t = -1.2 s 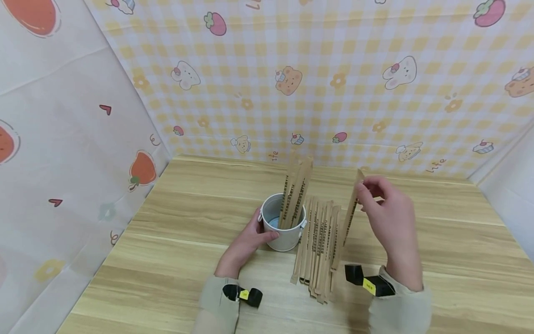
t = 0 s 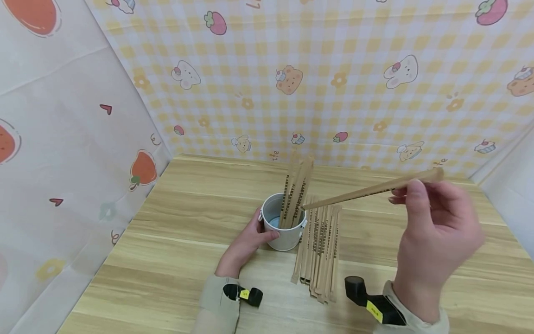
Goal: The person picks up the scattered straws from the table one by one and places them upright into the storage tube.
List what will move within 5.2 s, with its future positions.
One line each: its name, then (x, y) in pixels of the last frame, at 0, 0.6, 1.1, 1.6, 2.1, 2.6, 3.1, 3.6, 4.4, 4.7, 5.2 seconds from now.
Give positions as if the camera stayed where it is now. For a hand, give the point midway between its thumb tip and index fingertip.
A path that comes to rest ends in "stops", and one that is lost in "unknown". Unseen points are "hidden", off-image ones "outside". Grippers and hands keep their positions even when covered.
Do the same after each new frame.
straw in brown paper wrapper: (373, 190) (320, 196) (302, 198) stops
straw in brown paper wrapper: hidden hidden hidden hidden hidden (336, 250) (335, 250) (335, 249) (341, 246) (340, 241) (344, 232)
right hand: (415, 182) (340, 177) (309, 187) (307, 191) (330, 204) (342, 211) (331, 214) (335, 214) (343, 209) (342, 207) (342, 199)

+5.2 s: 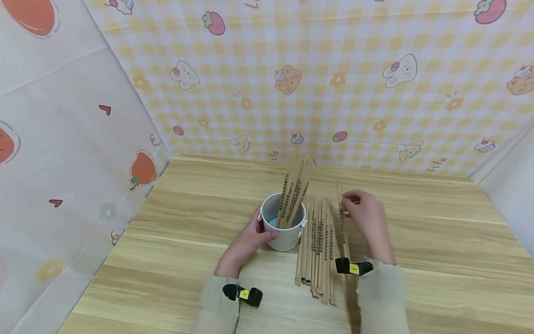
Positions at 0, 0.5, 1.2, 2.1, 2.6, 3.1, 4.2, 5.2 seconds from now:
straw in brown paper wrapper: (344, 232) (346, 209) (359, 185) (326, 186) (314, 190) (304, 194) (300, 196) (300, 196)
right hand: (341, 198) (352, 183) (379, 173) (341, 175) (324, 179) (311, 185) (308, 188) (322, 207)

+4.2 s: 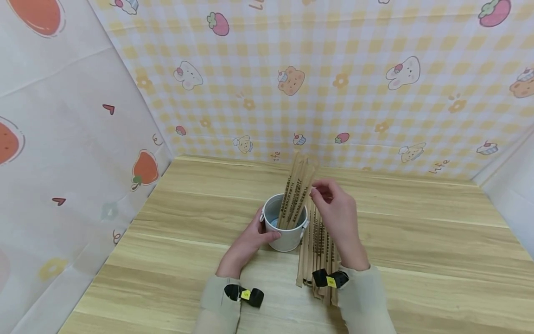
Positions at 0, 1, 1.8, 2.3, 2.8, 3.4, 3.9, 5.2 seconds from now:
straw in brown paper wrapper: hidden hidden (323, 257) (323, 257) (324, 267) (323, 267) (325, 264) (333, 221)
right hand: (310, 189) (324, 208) (321, 216) (326, 217) (325, 220) (326, 217) (332, 213) (356, 175)

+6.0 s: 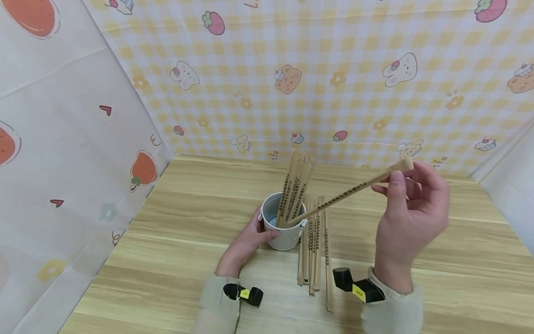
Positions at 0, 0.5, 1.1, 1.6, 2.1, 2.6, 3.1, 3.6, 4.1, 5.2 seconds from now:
straw in brown paper wrapper: (349, 193) (340, 190) (314, 195) (303, 197) (299, 192) stops
right hand: (403, 168) (381, 168) (333, 170) (315, 176) (315, 177) (324, 181) (319, 194) (320, 204) (320, 214) (323, 218)

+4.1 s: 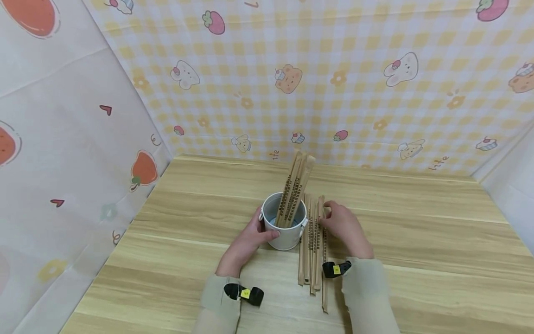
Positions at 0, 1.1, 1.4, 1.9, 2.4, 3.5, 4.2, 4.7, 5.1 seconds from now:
straw in brown paper wrapper: (325, 259) (324, 258) (325, 260) (325, 262) (327, 265) (319, 251) (320, 208) (338, 197) (334, 198)
right hand: (320, 214) (324, 218) (324, 222) (325, 216) (326, 219) (330, 197) (360, 178) (392, 174) (375, 175)

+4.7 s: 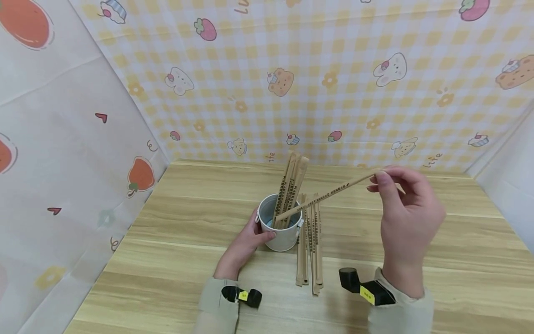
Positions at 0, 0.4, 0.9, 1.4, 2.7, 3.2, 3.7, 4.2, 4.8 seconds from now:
straw in brown paper wrapper: (327, 196) (325, 197) (309, 201) (300, 202) stops
straw in brown paper wrapper: (319, 240) (319, 240) (319, 240) (319, 240) (319, 241) (322, 240) (327, 240) (330, 235) (335, 219)
right hand: (379, 172) (364, 173) (330, 177) (318, 178) (317, 209) (314, 212) (318, 217) (321, 212) (330, 189)

